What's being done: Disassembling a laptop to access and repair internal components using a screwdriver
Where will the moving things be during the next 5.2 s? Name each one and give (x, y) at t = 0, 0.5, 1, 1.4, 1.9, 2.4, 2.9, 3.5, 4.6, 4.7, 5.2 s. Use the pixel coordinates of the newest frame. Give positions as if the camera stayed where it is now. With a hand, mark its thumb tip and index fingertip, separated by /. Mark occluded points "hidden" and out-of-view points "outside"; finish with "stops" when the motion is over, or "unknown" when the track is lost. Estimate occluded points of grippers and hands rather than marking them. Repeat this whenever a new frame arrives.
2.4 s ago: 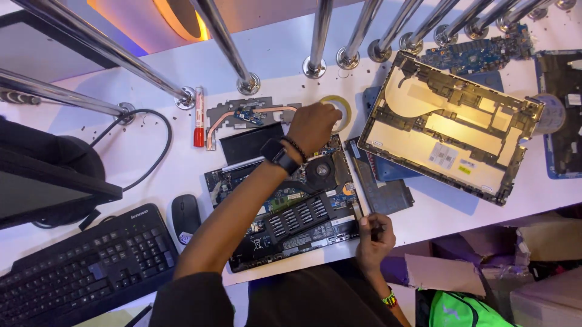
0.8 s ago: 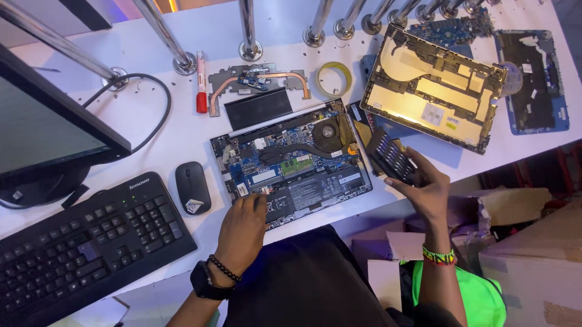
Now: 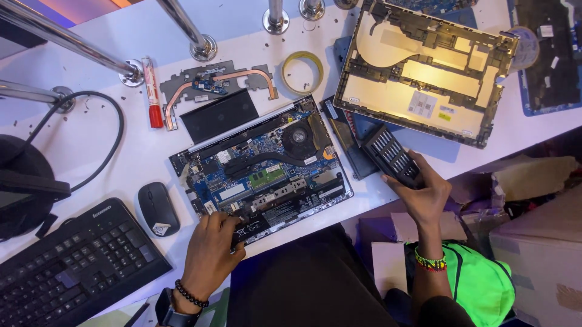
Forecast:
black screwdriver bit case: (393, 156) (385, 155) (371, 166) (297, 211) (279, 210) stops
black laptop battery: (289, 208) (286, 221) (265, 212) (181, 223) (223, 214) (238, 224) (246, 262) (262, 258) (217, 85) (220, 84) (214, 92)
black precision screwdriver: hidden hidden hidden hidden hidden (316, 205) (328, 215) (356, 248) (280, 35) (276, 33) (317, 100)
left hand: (240, 243)/(236, 221) (238, 249)/(242, 236) (218, 258)/(220, 251) (202, 284)/(199, 269) (189, 283)/(194, 273) (197, 286)/(197, 267) (197, 313)/(203, 295) (192, 279)/(202, 270) (180, 124)/(147, 112) (188, 125)/(153, 113) (167, 145)/(148, 129)
right hand: (387, 175)/(410, 151) (380, 174)/(403, 149) (368, 184)/(389, 159) (312, 230)/(305, 195) (297, 231)/(285, 198) (295, 200)/(280, 163) (295, 235)/(289, 227) (323, 255)/(316, 242) (272, 50)/(279, 45) (272, 45)/(277, 39) (294, 62)/(284, 54)

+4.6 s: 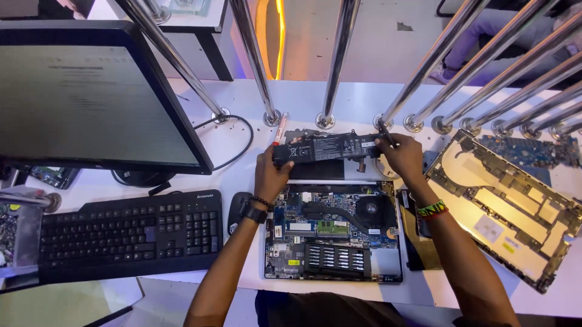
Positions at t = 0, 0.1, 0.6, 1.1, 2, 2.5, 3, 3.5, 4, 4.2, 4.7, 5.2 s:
black screwdriver bit case: (337, 260) (337, 260) (337, 260) (342, 260) (254, 248) (240, 268) (243, 245) stops
black precision screwdriver: (387, 135) (383, 132) (399, 189) (422, 266) (365, 281) (376, 280) (405, 284) (381, 277) (365, 266) (362, 245) (358, 237) (362, 235)
left hand: (292, 162)/(273, 145) (295, 165)/(274, 148) (285, 172)/(274, 156) (328, 287)/(337, 261) (264, 270)/(242, 244) (255, 284)/(228, 266) (260, 260)/(233, 248) (327, 244)/(331, 232) (334, 237)/(335, 225) (319, 238)/(317, 230) (314, 228)/(320, 229) (310, 225)/(321, 228)
right hand: (377, 142)/(382, 141) (377, 139)/(381, 137) (395, 156)/(388, 148) (406, 256)/(390, 248) (338, 268)/(340, 255) (352, 263)/(354, 254) (383, 263)/(384, 255) (359, 255)/(365, 247) (353, 244)/(355, 238) (352, 229)/(354, 225) (345, 229)/(349, 224) (345, 229)/(349, 221)

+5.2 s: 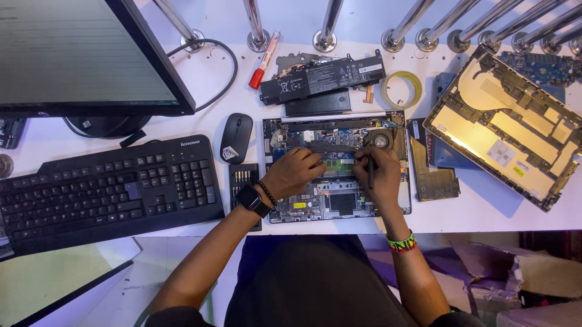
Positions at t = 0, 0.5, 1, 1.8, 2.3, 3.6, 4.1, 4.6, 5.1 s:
green RAM stick: (338, 167) (338, 167) (339, 167) (345, 159) (297, 212) (320, 93) (321, 79) stops
black precision screwdriver: (370, 171) (378, 172) (375, 171) (381, 181) (337, 216) (426, 214) (430, 218) (422, 219) (414, 225)
left hand: (312, 166)/(324, 167) (310, 167)/(320, 168) (309, 167)/(318, 169) (335, 165)/(337, 152) (291, 222)/(291, 209) (325, 100)/(323, 82) (328, 102)/(328, 71) (321, 186)/(323, 171) (315, 186)/(317, 177)
right hand: (352, 166)/(356, 157) (357, 165)/(361, 156) (357, 166)/(361, 156) (354, 163)/(362, 156) (295, 208)/(299, 198) (409, 189)/(411, 193) (415, 189)/(418, 194) (408, 191)/(413, 199) (405, 198)/(407, 205)

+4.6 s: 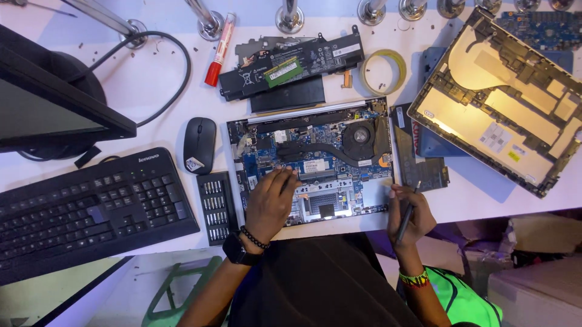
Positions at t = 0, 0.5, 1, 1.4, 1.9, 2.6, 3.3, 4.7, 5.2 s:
black precision screwdriver: (405, 219) (396, 228) (388, 224) (388, 221) (384, 218) (377, 218) (417, 226) (386, 209) (312, 210)
left hand: (298, 187)/(298, 172) (291, 189)/(292, 179) (306, 190)/(308, 182) (308, 198)/(317, 183) (287, 187)/(288, 175) (263, 223)/(261, 205) (264, 242)/(263, 221) (278, 239)/(284, 228) (276, 93)/(278, 70)
right hand: (391, 189)/(396, 197) (387, 198)/(389, 205) (396, 188)/(383, 202) (391, 185)/(384, 200) (388, 195)/(390, 193) (384, 197)/(389, 194) (416, 209)/(427, 191) (358, 189)/(353, 179) (336, 214)/(336, 204)

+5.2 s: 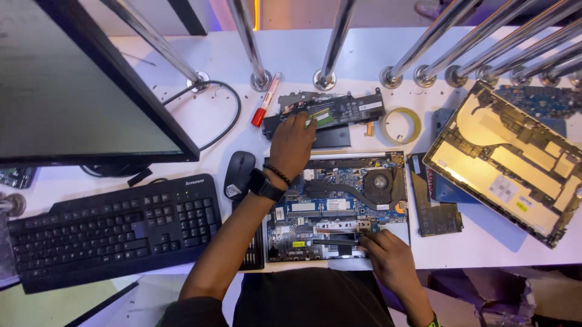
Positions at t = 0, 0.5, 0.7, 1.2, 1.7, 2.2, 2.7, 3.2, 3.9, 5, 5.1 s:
green RAM stick: (319, 117) (325, 141) (336, 192) (331, 193) stops
yellowish tape roll: (401, 125) (401, 125) (401, 125) (417, 130) (374, 205) (324, 244) (308, 231) (287, 238) (326, 217) (364, 267) (364, 270)
short strip of tape: hidden hidden hidden hidden hidden hidden (252, 276) (243, 260) (294, 229) (335, 273) (336, 274)
left hand: (311, 136)/(315, 118) (319, 147)/(320, 142) (327, 192)/(334, 184) (327, 193)/(329, 184) (364, 224)/(367, 194) (289, 240)/(291, 240) (238, 290)/(248, 276) (260, 283)/(241, 226) (289, 236)/(296, 214) (334, 280)/(325, 286) (334, 283)/(330, 287)
right hand: (359, 249)/(359, 239) (402, 213)/(404, 197) (419, 148)/(416, 135) (420, 151)/(420, 146) (391, 214)/(383, 217) (356, 257)/(337, 250) (311, 253)/(309, 247) (277, 265)/(277, 251) (309, 238)/(314, 232) (349, 278)/(356, 285) (350, 280)/(359, 291)

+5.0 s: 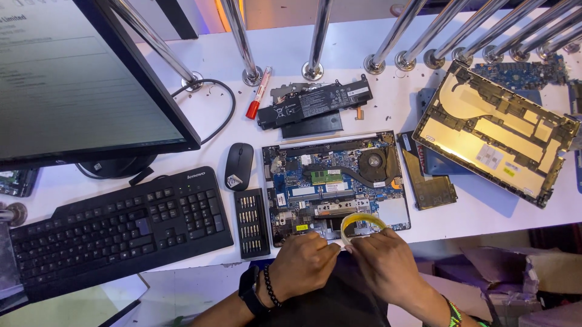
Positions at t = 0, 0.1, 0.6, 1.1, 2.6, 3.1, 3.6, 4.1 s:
yellowish tape roll: (364, 233) (365, 237) (363, 225) (366, 222) (374, 235) (407, 156) (409, 80) (409, 79)
short strip of tape: (337, 244) (338, 245) (337, 239) (338, 237) (354, 249) (348, 264) (318, 226) (331, 208)
left hand: (337, 249)/(328, 257) (337, 252)/(333, 257) (330, 247)/(335, 244) (340, 240)/(343, 229) (347, 258)/(344, 256) (360, 270)/(366, 265) (318, 230)/(316, 219) (333, 218)/(328, 202)
right hand: (351, 249)/(359, 255) (352, 250)/(362, 260) (344, 247)/(352, 243) (348, 243)/(354, 241) (356, 253)/(366, 259) (396, 163)/(393, 163) (400, 98)/(405, 76) (338, 219)/(332, 208)

